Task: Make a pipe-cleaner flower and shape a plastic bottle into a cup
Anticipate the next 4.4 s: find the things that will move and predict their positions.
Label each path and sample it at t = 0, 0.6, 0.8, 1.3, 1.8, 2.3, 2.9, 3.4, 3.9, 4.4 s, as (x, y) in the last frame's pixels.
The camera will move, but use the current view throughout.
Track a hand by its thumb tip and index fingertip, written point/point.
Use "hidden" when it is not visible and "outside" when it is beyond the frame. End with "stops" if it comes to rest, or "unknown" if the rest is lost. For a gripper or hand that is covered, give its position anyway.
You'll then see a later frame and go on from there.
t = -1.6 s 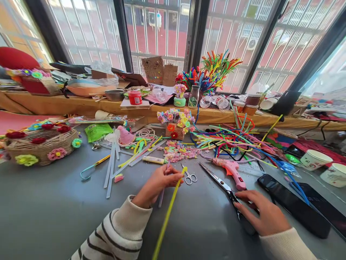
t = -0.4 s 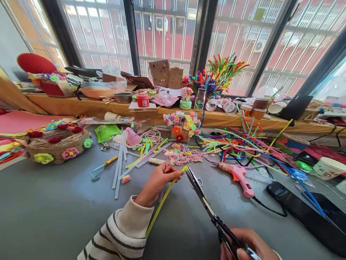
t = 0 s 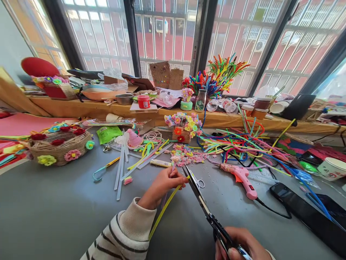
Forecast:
long yellow pipe cleaner: (164, 209) (163, 209) (163, 208) (163, 207) (163, 209) (163, 205) (158, 169) (152, 169) stops
large black-handled scissors: hidden (208, 215) (206, 213) (204, 214) (201, 213) (204, 210) (246, 206) stops
purple and cream pipe-cleaner flower: (172, 168) (173, 169) (173, 168) (173, 168) (174, 171) (170, 167) (135, 155) (134, 152) (176, 165) (173, 163)
left hand: (188, 179)/(174, 177) (187, 180)/(174, 177) (186, 180)/(173, 177) (186, 182)/(174, 178) (185, 185)/(174, 179) (183, 177)/(172, 176) (144, 151)/(138, 155) (145, 151)/(140, 156) (191, 172)/(186, 172) (186, 172)/(176, 174)

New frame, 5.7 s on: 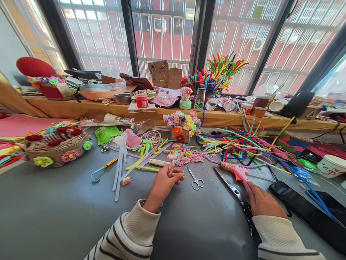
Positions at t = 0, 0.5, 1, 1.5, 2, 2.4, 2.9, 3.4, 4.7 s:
purple and cream pipe-cleaner flower: (171, 164) (173, 165) (173, 163) (178, 164) (181, 165) (185, 169) (184, 171) (178, 166) (176, 161)
small yellow pipe-cleaner coil: (182, 174) (184, 176) (184, 173) (189, 176) (189, 173) hidden hidden hidden (190, 173)
left hand: (184, 174)/(177, 173) (186, 177)/(177, 175) (186, 173)/(176, 173) (191, 178)/(182, 177) (189, 176)/(182, 178) (184, 175)/(181, 179) (180, 176)/(182, 177) (184, 173)/(176, 182) (187, 171)/(185, 175)
right hand: (251, 190)/(248, 184) (195, 172)/(190, 169) (189, 171)/(185, 171) (191, 174)/(190, 176) (193, 171)/(193, 175) (194, 170)/(191, 173) (192, 171)/(189, 174) (191, 170)/(189, 174) (195, 171)/(194, 176)

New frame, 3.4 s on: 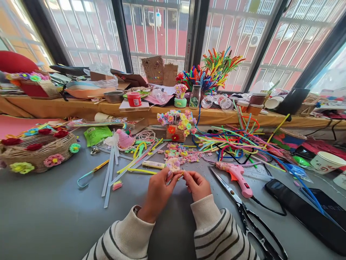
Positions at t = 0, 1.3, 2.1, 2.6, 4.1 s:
purple and cream pipe-cleaner flower: (172, 168) (170, 162) (187, 173) (186, 173) (161, 177)
small yellow pipe-cleaner coil: hidden (184, 173) hidden hidden (177, 190)
left hand: (178, 175)/(169, 185) (181, 173)/(179, 177) (180, 178)/(186, 178) (182, 181)/(186, 178) (162, 164)/(164, 160)
right hand: (185, 172)/(183, 175) (189, 172)/(188, 177) (197, 173)/(196, 175) (192, 174)/(191, 176) (196, 185)/(200, 186)

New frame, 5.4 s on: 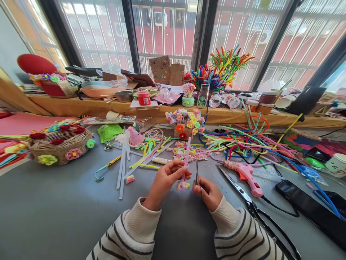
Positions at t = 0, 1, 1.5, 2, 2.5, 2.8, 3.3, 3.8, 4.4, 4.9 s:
small silver scissors: (197, 179) (196, 185) (196, 184) (195, 186) (194, 185) (193, 185) (193, 185) (192, 184) (193, 183) (195, 181)
purple and cream pipe-cleaner flower: (185, 173) (185, 187) (182, 193) (181, 196) (180, 197) (180, 197) (180, 197) (179, 196) (179, 198) (179, 199)
left hand: (187, 169)/(184, 165) (190, 173)/(185, 177) (190, 178)/(186, 181) (190, 173)/(190, 182) (190, 174)/(188, 183) (190, 174)/(186, 183) (189, 175)/(185, 184) (189, 175)/(184, 183) (189, 178)/(184, 185) (191, 181)/(185, 186)
right hand: (194, 186)/(197, 191) (189, 186)/(199, 198) (190, 189)/(202, 197) (190, 191)/(201, 200) (190, 190)/(199, 201) (189, 189)/(199, 200) (190, 187)/(197, 200) stops

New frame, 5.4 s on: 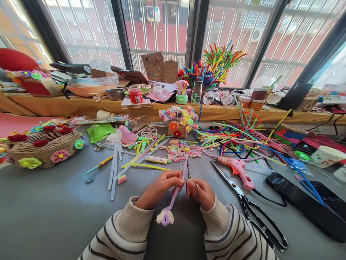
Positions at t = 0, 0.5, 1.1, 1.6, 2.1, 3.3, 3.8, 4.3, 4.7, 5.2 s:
small silver scissors: (190, 178) (190, 178) (197, 172) (199, 173) (208, 172) (194, 171) (189, 172) (191, 177) stops
purple and cream pipe-cleaner flower: (172, 202) (171, 204) (173, 202) (177, 191) (175, 185) (178, 181) (173, 183) (173, 189) (175, 193) (176, 195)
left hand: (184, 181)/(179, 188) (183, 183)/(178, 189) (185, 180)/(179, 187) (179, 172)/(175, 182) (176, 167)/(173, 177) (183, 162)/(186, 170) (181, 162)/(178, 169) (186, 167)/(184, 174) (188, 169)/(184, 176) (187, 168)/(186, 178)
right hand: (188, 180)/(189, 196) (187, 179)/(192, 194) (195, 175)/(194, 191) (195, 176)/(197, 190) (198, 172)/(197, 184) (189, 171)/(192, 185) (185, 175)/(190, 189) (186, 182)/(191, 192) (184, 183)/(196, 191) (186, 183)/(195, 192)

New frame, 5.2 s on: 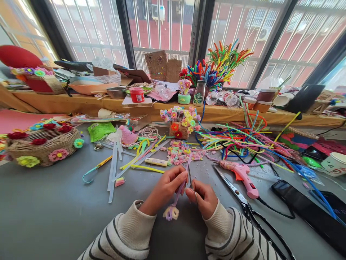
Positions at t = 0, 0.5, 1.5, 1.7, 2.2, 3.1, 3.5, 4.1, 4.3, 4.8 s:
small silver scissors: (191, 184) (190, 184) (191, 181) (191, 181) (194, 180) (196, 179) (196, 178) (201, 172) (200, 173) (191, 185)
right hand: (186, 189)/(195, 199) (186, 190)/(192, 200) (187, 189)/(193, 199) (187, 188)/(193, 199) (190, 186)/(197, 199) (192, 185)/(198, 198) (192, 183)/(197, 197) (198, 175)/(201, 189) (198, 177)/(199, 192) (189, 194)/(188, 201)

